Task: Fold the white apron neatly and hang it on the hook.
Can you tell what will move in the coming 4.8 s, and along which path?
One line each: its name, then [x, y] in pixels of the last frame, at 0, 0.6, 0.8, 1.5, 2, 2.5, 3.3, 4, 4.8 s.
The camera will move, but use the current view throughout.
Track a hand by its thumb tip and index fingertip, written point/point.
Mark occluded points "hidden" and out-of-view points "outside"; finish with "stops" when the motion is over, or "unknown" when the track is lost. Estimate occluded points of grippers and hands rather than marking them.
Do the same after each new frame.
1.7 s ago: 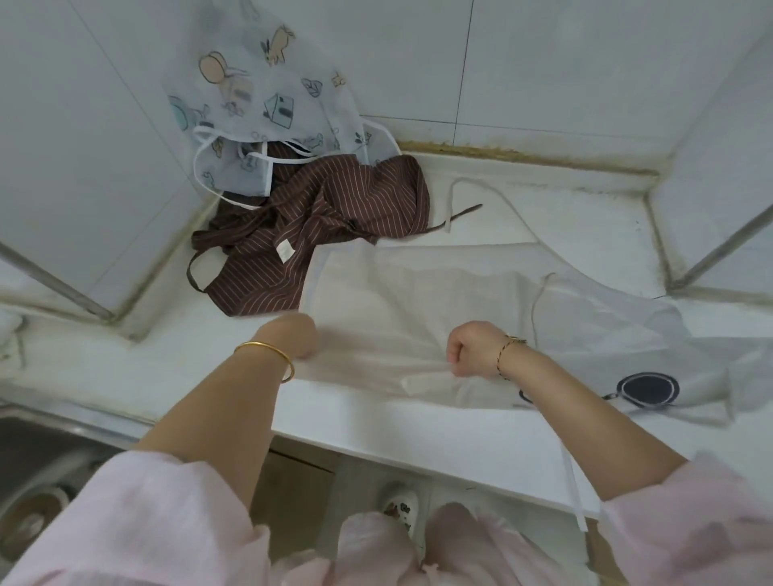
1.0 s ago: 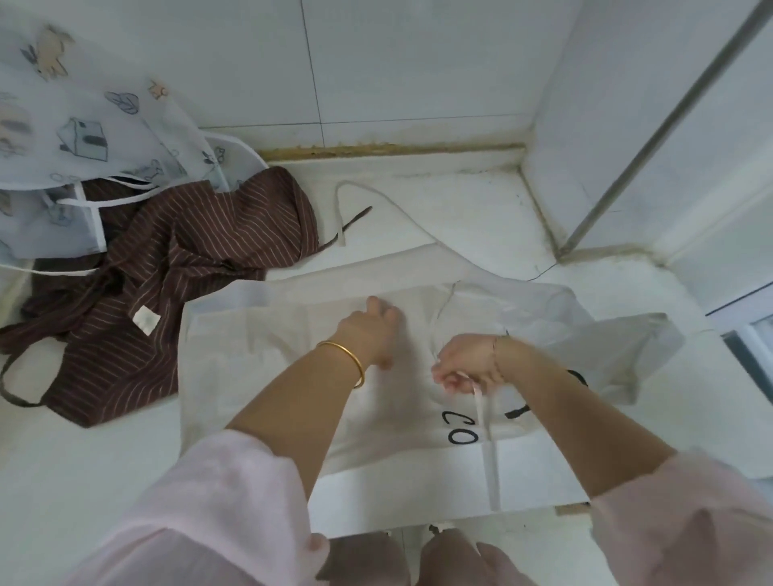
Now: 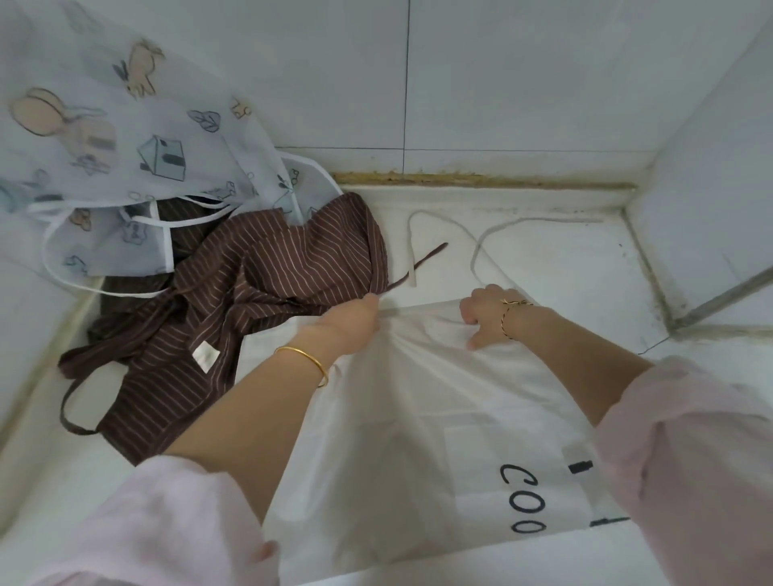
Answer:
white apron with black utensil print: [483, 429] [494, 433] [500, 458] [478, 448] [485, 450] [459, 410] [546, 442] [542, 447] [528, 445]
left hand: [375, 320]/[367, 312] [362, 315]/[366, 304] [394, 325]/[393, 323] [323, 314]/[329, 299] [441, 376]/[459, 336] [644, 421]/[634, 403] [676, 475]/[664, 439] [659, 442]/[637, 406] [673, 444]/[656, 421]
right hand: [467, 343]/[471, 322] [494, 329]/[486, 322] [440, 328]/[448, 314] [454, 329]/[458, 310] [552, 411]/[543, 379] [746, 475]/outside outside outside [730, 443]/[733, 396]

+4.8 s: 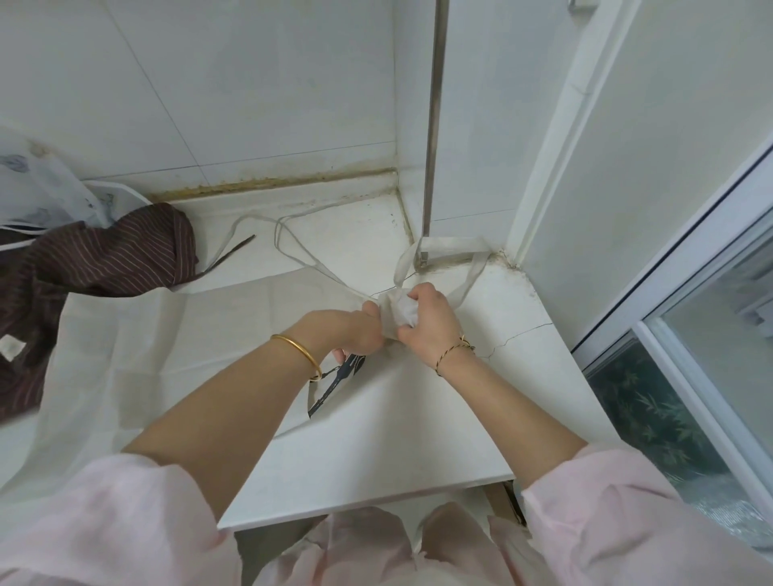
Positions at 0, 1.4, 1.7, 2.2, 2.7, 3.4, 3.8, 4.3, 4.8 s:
white apron with black utensil print: [242, 350] [239, 347] [239, 344] [274, 353] [280, 355] [281, 352] [300, 340] [307, 337] [311, 337]
left hand: [369, 336]/[365, 324] [354, 317]/[352, 308] [360, 317]/[367, 297] [424, 352]/[415, 344] [420, 377]/[423, 329] [431, 349]/[431, 309] [465, 314]/[467, 298] [459, 321]/[473, 296] [457, 315]/[472, 290]
right hand: [404, 325]/[411, 294] [462, 274]/[466, 273] [464, 249]/[472, 251] [473, 331]/[475, 308] [488, 338]/[491, 333] [520, 330]/[514, 321] [519, 359]/[524, 371] [536, 376]/[524, 366] [548, 380]/[530, 357]

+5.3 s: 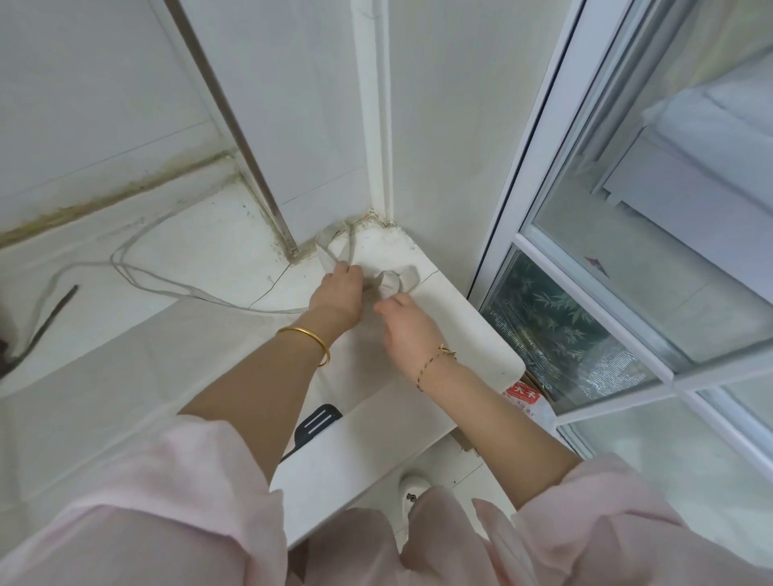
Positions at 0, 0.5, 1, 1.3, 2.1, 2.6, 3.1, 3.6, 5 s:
white apron with black utensil print: [175, 393] [231, 402] [165, 391] [229, 400] [194, 410] [194, 408] [190, 407] [190, 406] [185, 415]
left hand: [349, 290]/[352, 275] [320, 206]/[334, 204] [358, 309]/[350, 295] [291, 201]/[306, 192] [342, 152]/[346, 138] [284, 94]/[297, 103] [334, 105]/[344, 92] [322, 127]/[332, 128] [367, 111]/[370, 115]
right hand: [397, 327]/[379, 311] [404, 329]/[397, 311] [403, 331]/[392, 306] [404, 329]/[394, 306] [402, 328]/[389, 298] stops

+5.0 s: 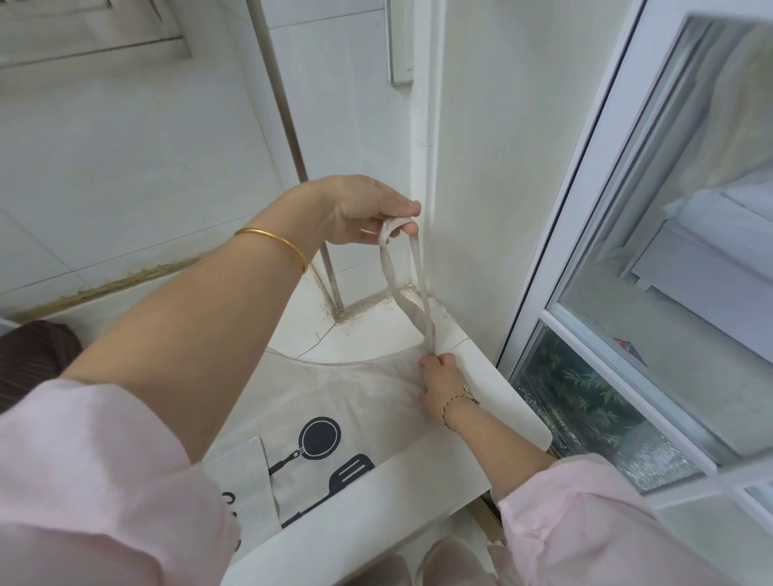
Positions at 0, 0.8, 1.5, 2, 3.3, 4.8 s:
left hand: [420, 210]/[421, 213] [381, 235]/[418, 214] [369, 191]/[388, 202] [417, 206]/[439, 197] [397, 220]/[402, 232] [372, 202]/[391, 204]
right hand: [433, 388]/[422, 362] [434, 387]/[422, 364] [432, 389]/[422, 370] [451, 351]/[442, 337] [471, 317]/[473, 323] [424, 377]/[424, 349]

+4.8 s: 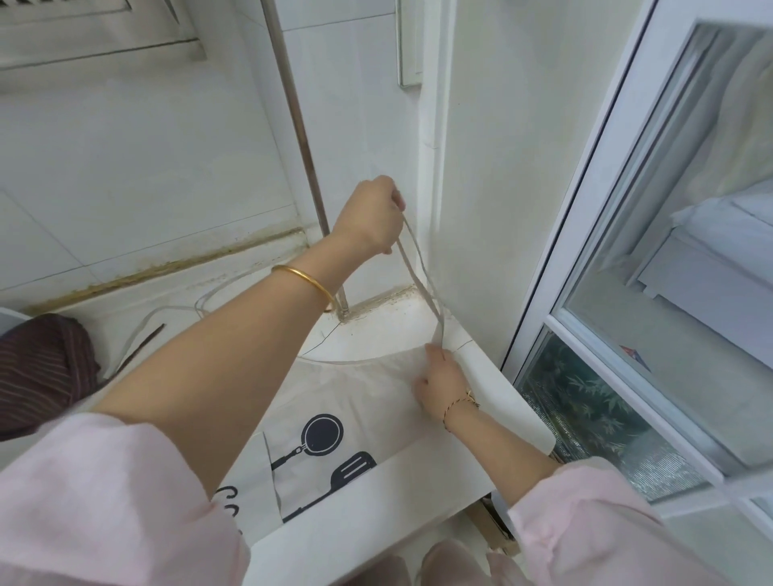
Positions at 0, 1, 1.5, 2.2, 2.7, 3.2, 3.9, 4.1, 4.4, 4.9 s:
white apron with black utensil print: [254, 445] [212, 431] [235, 438] [239, 442] [240, 442] [239, 442] [241, 441] [239, 439] stops
left hand: [378, 202]/[397, 205] [406, 350]/[408, 335] [448, 411]/[428, 353] stops
right hand: [427, 378]/[427, 351] [479, 373]/[470, 367] [475, 396]/[472, 396] [480, 396]/[477, 400] [473, 399]/[467, 397] [496, 379]/[490, 376] [481, 401]/[466, 391] [483, 393]/[472, 387] [473, 401]/[473, 399] [505, 385]/[490, 372]

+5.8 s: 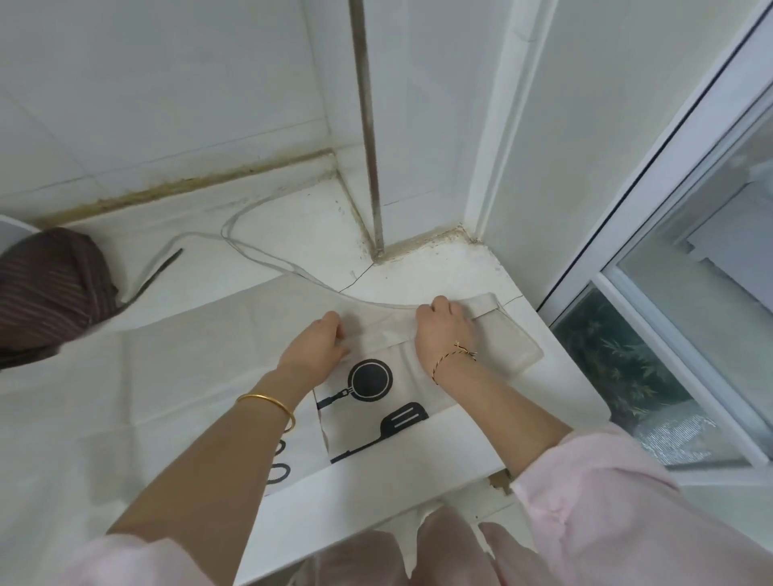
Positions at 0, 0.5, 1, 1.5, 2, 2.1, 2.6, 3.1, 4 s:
white apron with black utensil print: [248, 381] [263, 389] [265, 384] [234, 340] [232, 368] [236, 375] [266, 395] [271, 397] [253, 400]
left hand: [345, 343]/[336, 338] [161, 336]/[169, 309] [160, 347]/[149, 324] [109, 300]/[96, 278] [69, 345]/[65, 321] [47, 365]/[55, 327] [82, 523]/[91, 509] [97, 426]/[103, 415] [226, 397]/[256, 367]
right hand: [432, 332]/[427, 314] [273, 314]/[260, 290] [244, 322]/[238, 294] [263, 274]/[245, 253] [285, 305]/[271, 274] [286, 311]/[270, 279] [314, 397]/[314, 380] [214, 395]/[193, 370] [306, 416]/[303, 379]

